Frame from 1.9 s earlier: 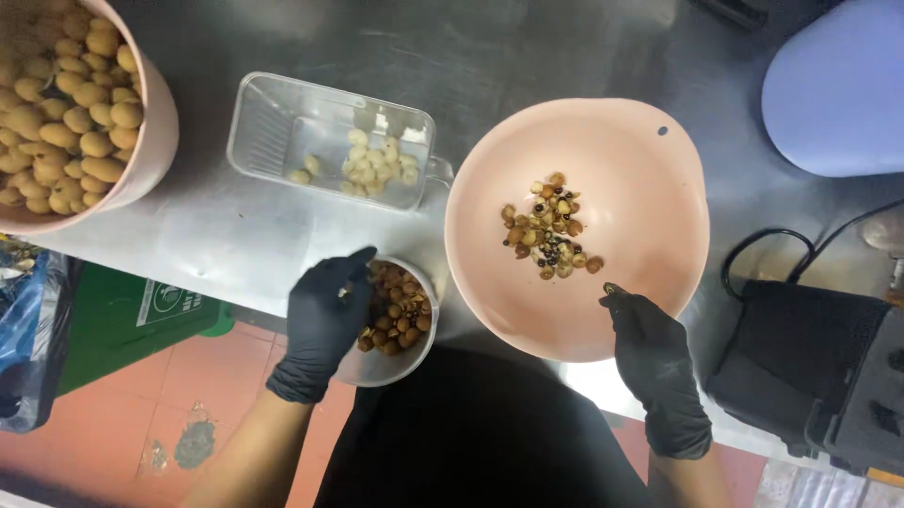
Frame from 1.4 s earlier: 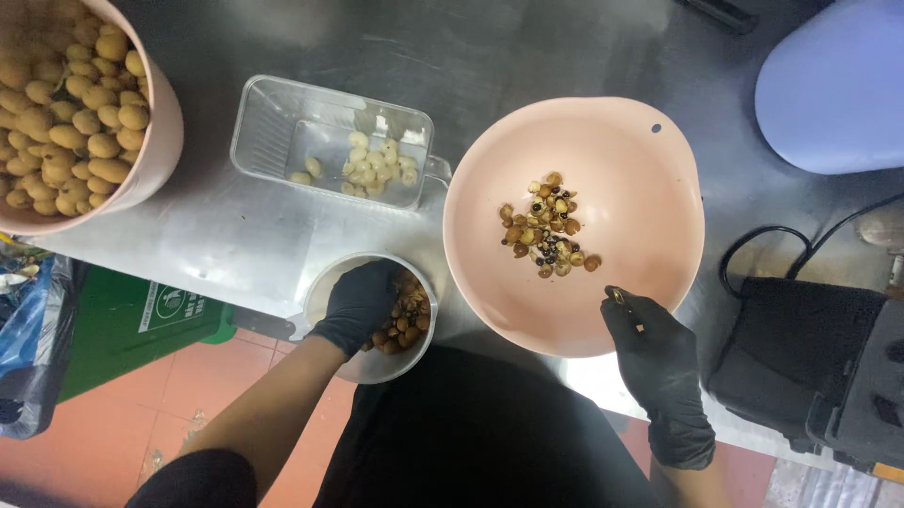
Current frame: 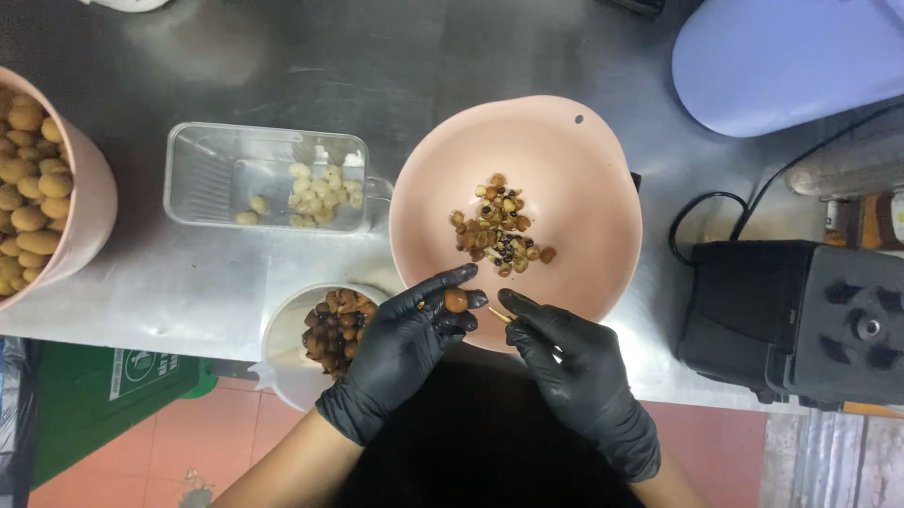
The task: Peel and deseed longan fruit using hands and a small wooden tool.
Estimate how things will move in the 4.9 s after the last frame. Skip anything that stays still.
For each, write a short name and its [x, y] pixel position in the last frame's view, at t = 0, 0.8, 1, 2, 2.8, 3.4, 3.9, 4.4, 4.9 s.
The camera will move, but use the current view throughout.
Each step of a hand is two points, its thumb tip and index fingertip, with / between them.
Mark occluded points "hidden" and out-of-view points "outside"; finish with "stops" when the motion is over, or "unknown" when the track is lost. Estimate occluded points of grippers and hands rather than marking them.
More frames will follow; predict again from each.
small wooden pitting tool: [530, 334] [521, 335] [522, 332] [529, 337] [543, 320] [551, 313] [550, 304] [553, 291] [558, 288]
longan fruit: [456, 299] [496, 320] [500, 321] [499, 326] [502, 319] [514, 311] [511, 288] [508, 290] [514, 296]
left hand: [437, 304]/[465, 278] [500, 330]/[519, 292] [507, 332]/[519, 290] [511, 332]/[517, 293] [515, 330]/[526, 289] [522, 320]/[536, 277] [511, 302]/[539, 270] [518, 308]/[529, 254] [510, 305]/[529, 268]
right hand: [517, 335]/[508, 294] [532, 347]/[524, 324] [533, 345]/[528, 322] [544, 347]/[531, 342] [552, 338]/[553, 311] [560, 341]/[555, 309] [567, 318]/[557, 309] [547, 305]/[546, 280] [547, 300]/[536, 287]

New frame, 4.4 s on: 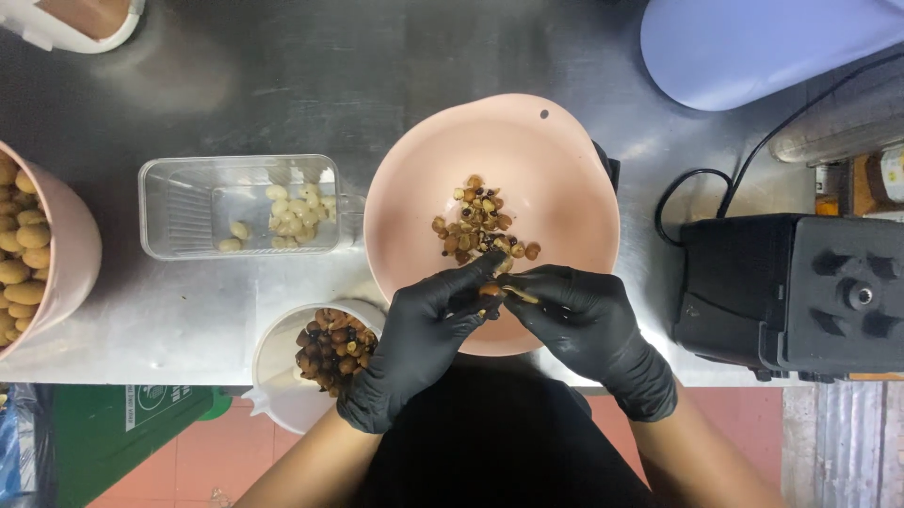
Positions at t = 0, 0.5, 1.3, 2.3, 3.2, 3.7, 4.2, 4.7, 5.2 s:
small wooden pitting tool: [521, 294] [529, 289] [530, 295] [547, 336] [534, 344] [550, 272] [539, 287] [542, 297] [528, 292]
longan fruit: [490, 291] [497, 297] [494, 300] [512, 307] [494, 316] [374, 269] [261, 224] stops
left hand: [488, 314]/[494, 258] [481, 312]/[496, 273] [485, 312]/[485, 280] [480, 326]/[500, 281] [482, 324]/[499, 298] [254, 221]/[249, 185] [350, 347]/[350, 338] [368, 356]/[367, 355] [349, 359]/[351, 341]
right hand: [516, 308]/[513, 284] [519, 302]/[506, 290] [511, 318]/[500, 299] [525, 311]/[514, 304] [511, 322]/[495, 309] [522, 284]/[540, 256] [539, 301]/[532, 282] [532, 311]/[532, 287] [538, 310]/[526, 302]

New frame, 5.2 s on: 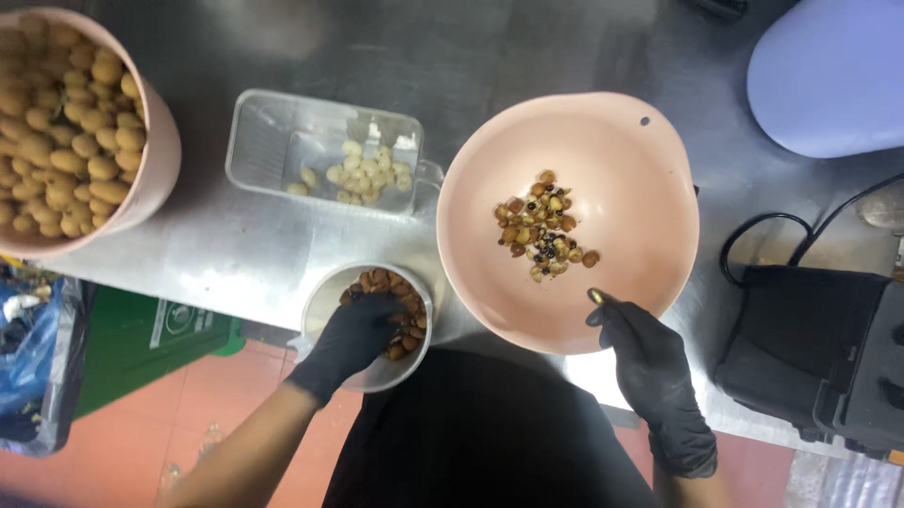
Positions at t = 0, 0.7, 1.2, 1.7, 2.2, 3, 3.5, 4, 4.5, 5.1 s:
small wooden pitting tool: [600, 299] [568, 319] [583, 332] [583, 326] [585, 313] [598, 314] [584, 326] hidden hidden [604, 333]
longan fruit: hidden [541, 299] [572, 324] [566, 311] [562, 296] [571, 302] [572, 303] [583, 311] [582, 319] [586, 326]
left hand: [398, 324]/[402, 308] [529, 306]/[545, 281] [562, 334]/[576, 300] [557, 319]/[571, 292] [551, 307]/[564, 274] [562, 309]/[576, 279] [565, 322]/[577, 285] [573, 333]/[588, 292] [573, 337]/[584, 303] [588, 344]/[604, 302]
right hand: [608, 319]/[595, 308] [574, 340]/[576, 306] [589, 347]/[588, 317] [596, 337]/[580, 329] [591, 329]/[592, 291] [594, 335]/[589, 310] [593, 335]/[580, 328] [595, 336]/[591, 322] [596, 348]/[596, 322] [611, 358]/[614, 323]

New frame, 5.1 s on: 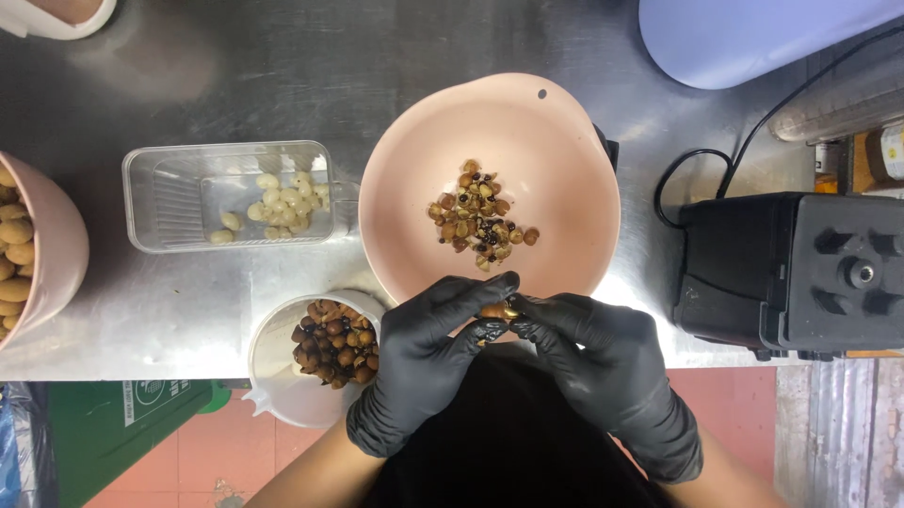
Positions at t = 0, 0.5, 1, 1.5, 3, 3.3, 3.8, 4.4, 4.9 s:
small wooden pitting tool: [514, 312] [562, 325] [518, 316] [552, 333] [547, 277] [530, 282] [545, 315] [533, 276] [526, 278]
longan fruit: [493, 310] [491, 302] [500, 312] [510, 309] [508, 284] [499, 284] [501, 284] [494, 287] [489, 290]
left hand: [500, 327]/[504, 282] [492, 326]/[498, 281] [499, 331]/[497, 280] [506, 318]/[520, 279] [509, 302]/[520, 269] [500, 296]/[503, 265] [487, 295]/[496, 265] [485, 300]/[487, 276] [484, 300]/[482, 277]
right hand: [526, 334]/[520, 300] [535, 334]/[519, 301] [535, 332]/[529, 304] [541, 318]/[531, 334] [533, 289]/[525, 277] [516, 296]/[519, 274] [523, 283]/[515, 274] [513, 297]/[506, 285] [508, 301]/[505, 293]

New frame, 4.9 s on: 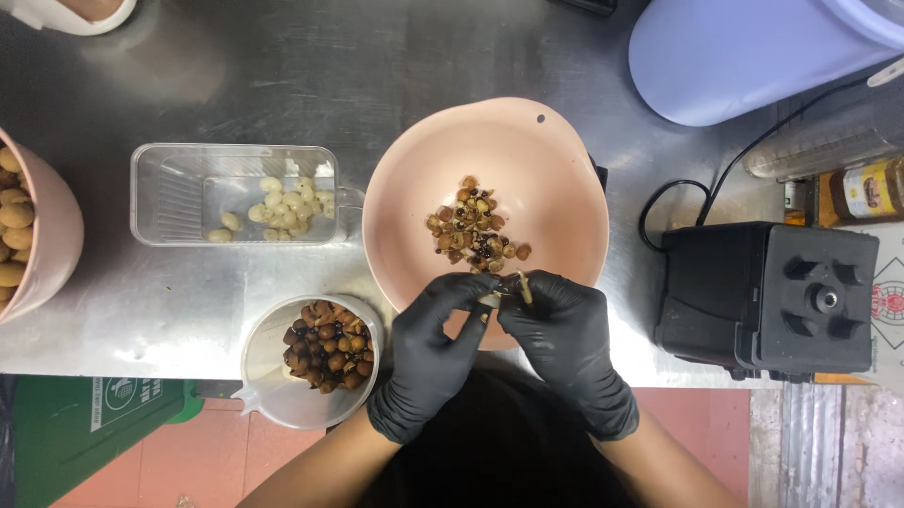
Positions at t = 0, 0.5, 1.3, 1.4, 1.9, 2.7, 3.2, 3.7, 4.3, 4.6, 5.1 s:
small wooden pitting tool: [525, 289] [546, 332] [521, 294] [506, 284] [519, 295] [488, 337] [484, 343] [504, 340] [508, 352] [506, 352] [502, 356]
longan fruit: hidden hidden hidden hidden hidden [453, 315] [469, 339] [483, 333] [490, 342] [483, 341] [491, 340]
left hand: [485, 309]/[485, 286] [486, 309]/[497, 283] [320, 350]/[327, 335] [329, 348]/[332, 341] [329, 341]/[337, 318] [454, 328]/[463, 290] [465, 350]/[469, 311] [486, 354]/[493, 312] [488, 354]/[493, 317] [485, 358]/[482, 317] [494, 353]/[488, 312]
right hand: [508, 311]/[504, 303] [517, 301]/[511, 298] [521, 302]/[513, 285] [515, 303]/[504, 282] [530, 313]/[521, 296] [491, 351]/[484, 318] [498, 359]/[487, 331] [531, 362]/[517, 330] [526, 369]/[514, 339] [519, 365]/[510, 335] [522, 380]/[511, 348]

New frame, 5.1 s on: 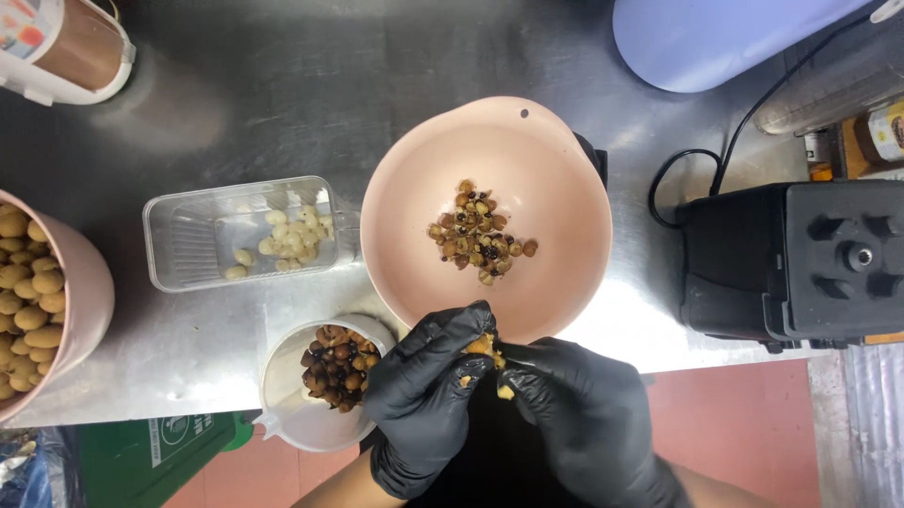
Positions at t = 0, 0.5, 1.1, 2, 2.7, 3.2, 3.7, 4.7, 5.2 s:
small wooden pitting tool: [499, 358] [516, 355] [527, 345] [532, 326] [528, 294] [522, 268] [526, 284] [525, 292] [544, 328]
longan fruit: [480, 344] [500, 349] [510, 344] [509, 326] [489, 274] [497, 284] [499, 301] [499, 312] [500, 310]
left hand: [484, 356]/[473, 317] [494, 358]/[494, 323] [504, 347]/[510, 319] [501, 338]/[502, 302] [480, 284]/[495, 260] [494, 300]/[495, 263] [488, 315]/[492, 270] [490, 330]/[493, 288] [484, 325]/[490, 295]
right hand: [521, 380]/[506, 349] [543, 367]/[527, 341] [556, 375]/[535, 332] [553, 351]/[529, 312] [548, 306]/[528, 296] [519, 290]/[509, 274] [515, 305]/[507, 294] [513, 312]/[509, 304] [525, 303]/[513, 302]

